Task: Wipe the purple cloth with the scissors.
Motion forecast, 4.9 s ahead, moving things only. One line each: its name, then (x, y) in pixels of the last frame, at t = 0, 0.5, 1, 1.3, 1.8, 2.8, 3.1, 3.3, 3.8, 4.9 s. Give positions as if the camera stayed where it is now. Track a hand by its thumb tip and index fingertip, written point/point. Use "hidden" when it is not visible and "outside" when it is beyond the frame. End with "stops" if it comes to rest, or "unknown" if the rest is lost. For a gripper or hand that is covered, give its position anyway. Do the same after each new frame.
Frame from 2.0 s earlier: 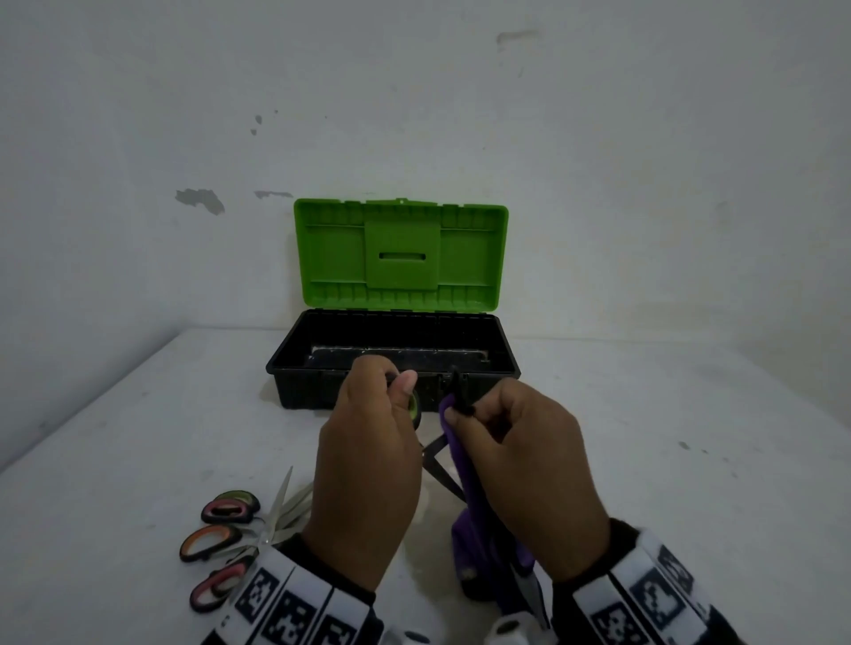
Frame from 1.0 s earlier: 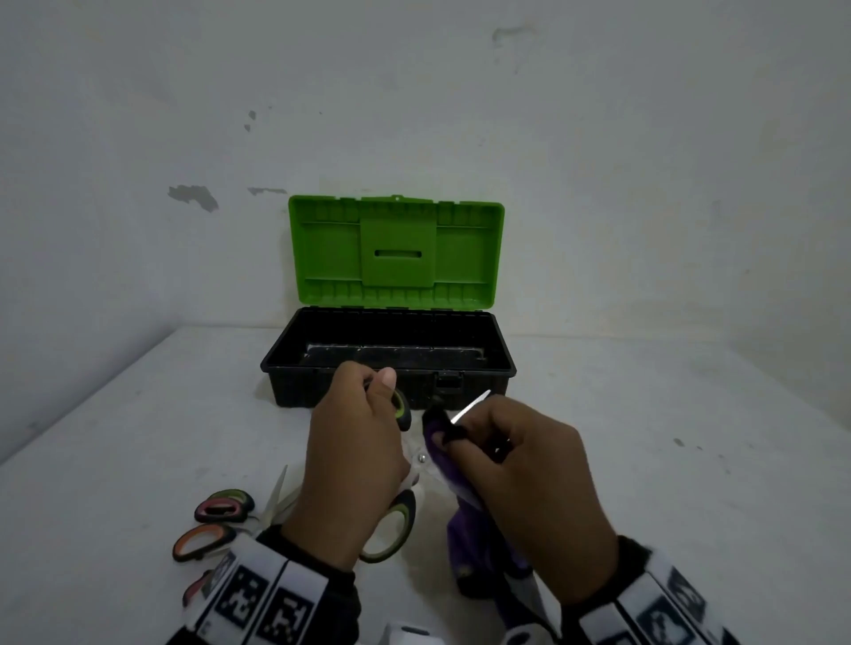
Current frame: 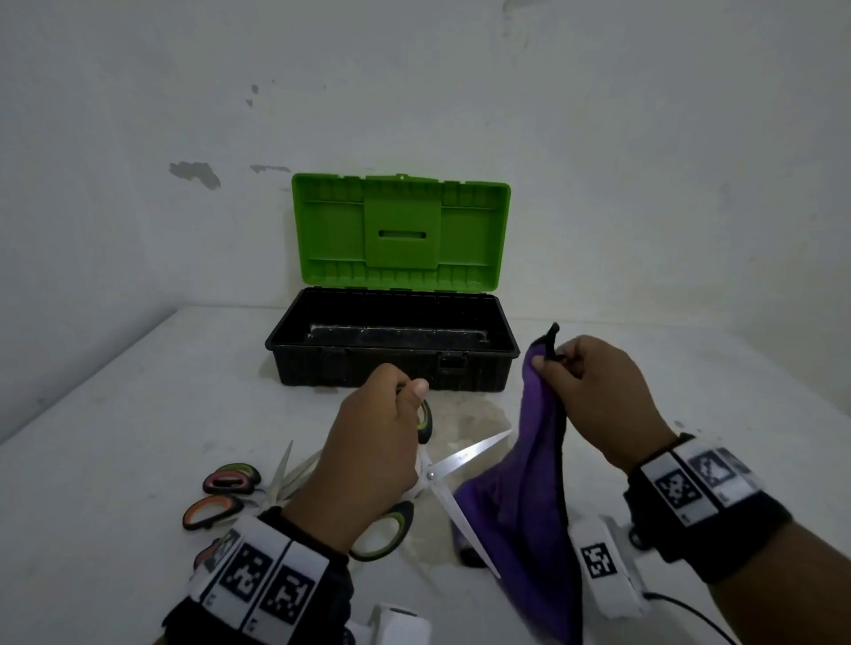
green and black handled scissors: (429, 473) (425, 455) (439, 453) (454, 406) (446, 451) (425, 424) (422, 415) (427, 414) (373, 389) (392, 368)
purple cloth: (528, 499) (487, 477) (497, 494) (492, 509) (531, 508) (480, 506) (484, 506) (500, 515) (544, 503) (473, 515)
left hand: (423, 374)/(421, 405) (413, 363)/(409, 393) (449, 356)/(441, 377) (468, 367)/(455, 382) (444, 372)/(437, 384) (388, 339)/(390, 356) (380, 328)/(382, 347) (378, 332)/(385, 352) (306, 329)/(325, 349) (358, 397)/(373, 405)
right hand: (535, 359)/(549, 373) (489, 367)/(476, 365) (486, 457)/(477, 426) (447, 457)/(438, 444) (511, 440)/(503, 444) (440, 424)/(428, 433) (443, 421)/(446, 441) (460, 426)/(458, 441) (540, 408)/(540, 425) (418, 381)/(410, 398)

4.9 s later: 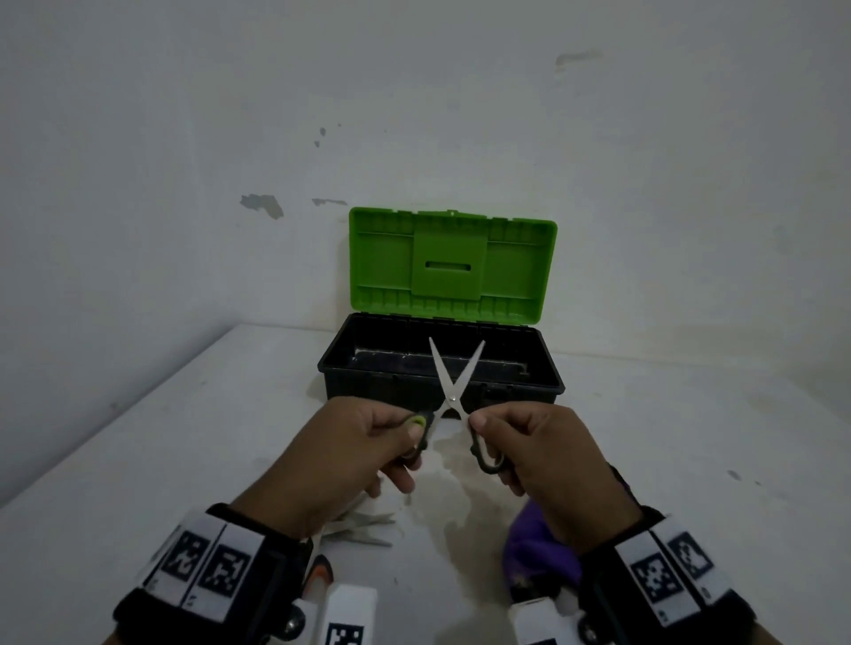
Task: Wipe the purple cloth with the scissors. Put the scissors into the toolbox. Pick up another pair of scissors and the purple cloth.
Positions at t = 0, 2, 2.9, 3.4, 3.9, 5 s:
purple cloth: (535, 552) (535, 552) (535, 552) (535, 552) (535, 552) (610, 552)

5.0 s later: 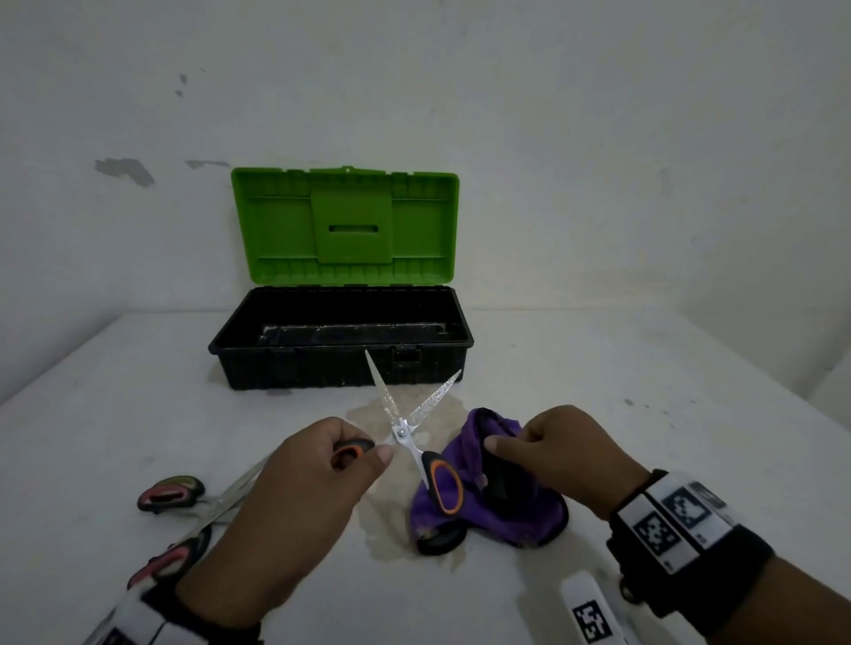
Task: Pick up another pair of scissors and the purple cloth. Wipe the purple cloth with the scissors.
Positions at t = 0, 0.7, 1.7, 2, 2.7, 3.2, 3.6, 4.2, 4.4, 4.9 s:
purple cloth: (495, 489) (493, 482) (460, 478) (475, 492) (487, 455) (441, 502) (437, 504) (439, 505) (441, 502) (454, 491)
orange and black handled scissors: (402, 431) (386, 432) (383, 469) (371, 453) (364, 368) (377, 401) stops
left hand: (386, 442)/(377, 455) (366, 435)/(362, 448) (368, 474)/(360, 492) (355, 452)/(349, 471) (352, 375)/(345, 389) (390, 406)/(354, 421) (391, 410)/(349, 428) stops
right hand: (488, 440)/(540, 470) (522, 426)/(504, 417) (458, 484)/(475, 479) (475, 457)/(475, 448) (515, 320)/(503, 334) (390, 391)/(397, 395) (393, 396)/(403, 390) (403, 387)/(410, 397) (409, 378)/(417, 391) (423, 365)/(431, 378)

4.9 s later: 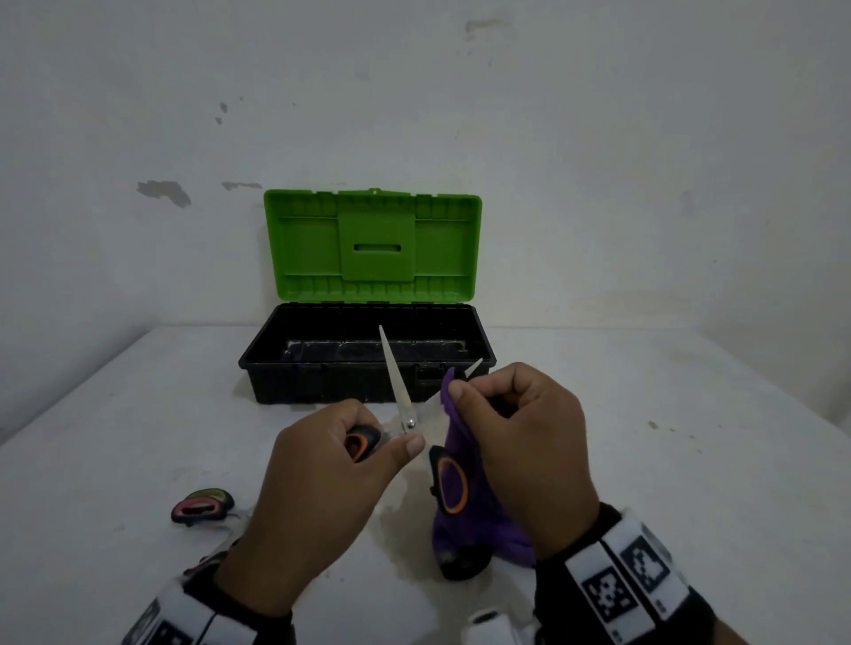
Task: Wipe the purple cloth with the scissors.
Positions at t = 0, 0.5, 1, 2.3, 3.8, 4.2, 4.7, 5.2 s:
purple cloth: (479, 512) (493, 498) (509, 481) (470, 498) (500, 509) (495, 509) (501, 495) (503, 497)
left hand: (424, 437)/(383, 451) (424, 440)/(385, 454) (417, 429)/(373, 448) (418, 449)/(379, 451) (436, 437)/(398, 464) (432, 438)/(392, 462) (428, 446)/(391, 471) (429, 445)/(384, 471)
right hand: (455, 387)/(463, 400) (475, 370)/(483, 384) (507, 349)/(515, 363) (452, 384)/(457, 400) (465, 403)/(478, 413) (461, 403)/(472, 415) (484, 380)/(493, 397) (484, 381)/(493, 397)

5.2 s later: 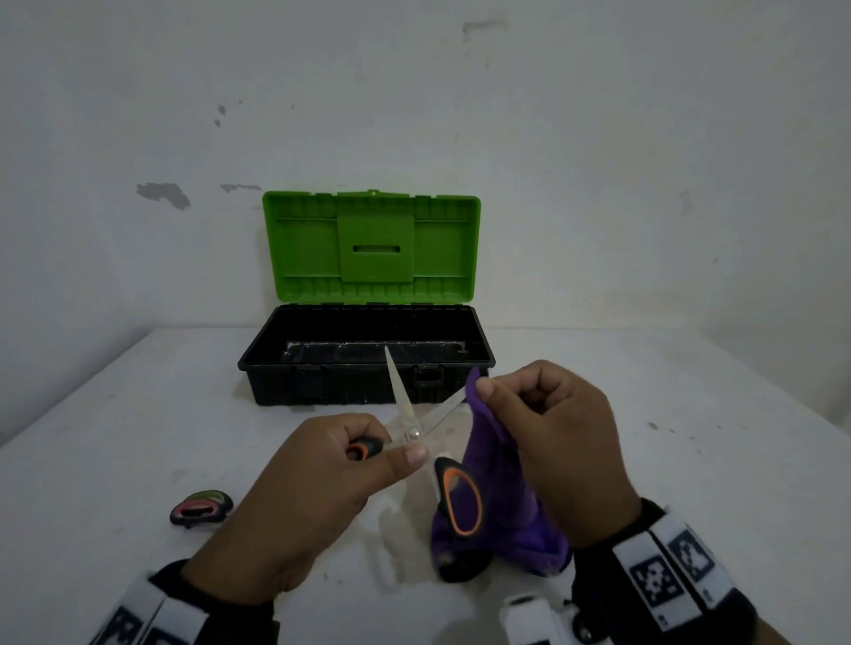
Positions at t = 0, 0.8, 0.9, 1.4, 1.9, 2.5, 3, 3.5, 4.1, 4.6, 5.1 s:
purple cloth: (500, 499) (487, 500) (491, 498) (519, 489) (511, 492) (468, 520) (469, 523) (475, 521) (481, 507) (480, 499) (492, 476)
orange and black handled scissors: (412, 434) (411, 433) (412, 433) (417, 432) (424, 428) (400, 437) (405, 446) (409, 449) (404, 455) stops
left hand: (426, 447)/(382, 473) (426, 439)/(385, 466) (426, 439)/(382, 466) (374, 430)/(382, 436) (382, 384)/(379, 413) (345, 356)/(379, 400) (355, 358)/(381, 408) (358, 362)/(384, 409) (360, 364)/(380, 414) (357, 360)/(379, 415) (356, 368)/(377, 418)
right hand: (482, 382)/(490, 399) (470, 387)/(480, 407) (477, 380)/(485, 399) (546, 375)/(553, 391) (465, 401)/(478, 403) (404, 440)/(418, 444) (417, 414)/(426, 425) (422, 418)/(434, 426) (435, 398)/(447, 411) (431, 393)/(444, 407) (461, 348)/(471, 367)

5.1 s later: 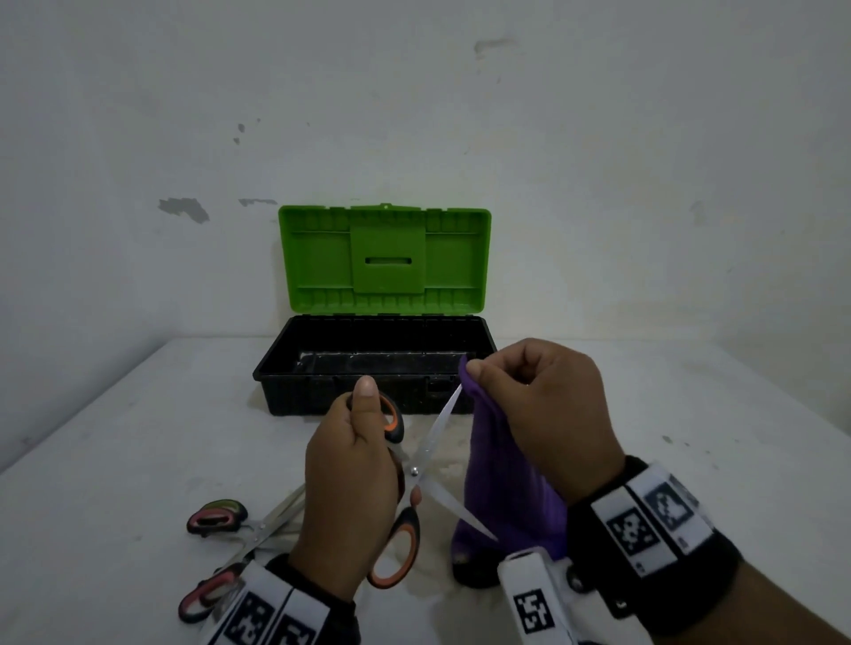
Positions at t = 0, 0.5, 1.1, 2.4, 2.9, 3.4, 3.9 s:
purple cloth: (505, 489) (474, 534) (489, 516) (507, 522) (504, 523) (519, 506) (529, 493)
orange and black handled scissors: (415, 471) (417, 438) (429, 450) (422, 439) (436, 442) (441, 450) (442, 455)
left hand: (371, 381)/(391, 430) (394, 370)/(401, 408) (421, 381)/(414, 413) (363, 358)/(388, 402) (380, 364)/(406, 407) (387, 368)/(414, 408) (396, 366)/(421, 410)
right hand: (473, 362)/(484, 380) (418, 433)/(432, 444) (449, 392)/(461, 412) (456, 430)/(470, 437) (453, 419)/(471, 433) (485, 390)/(501, 405) (504, 375)/(520, 391)

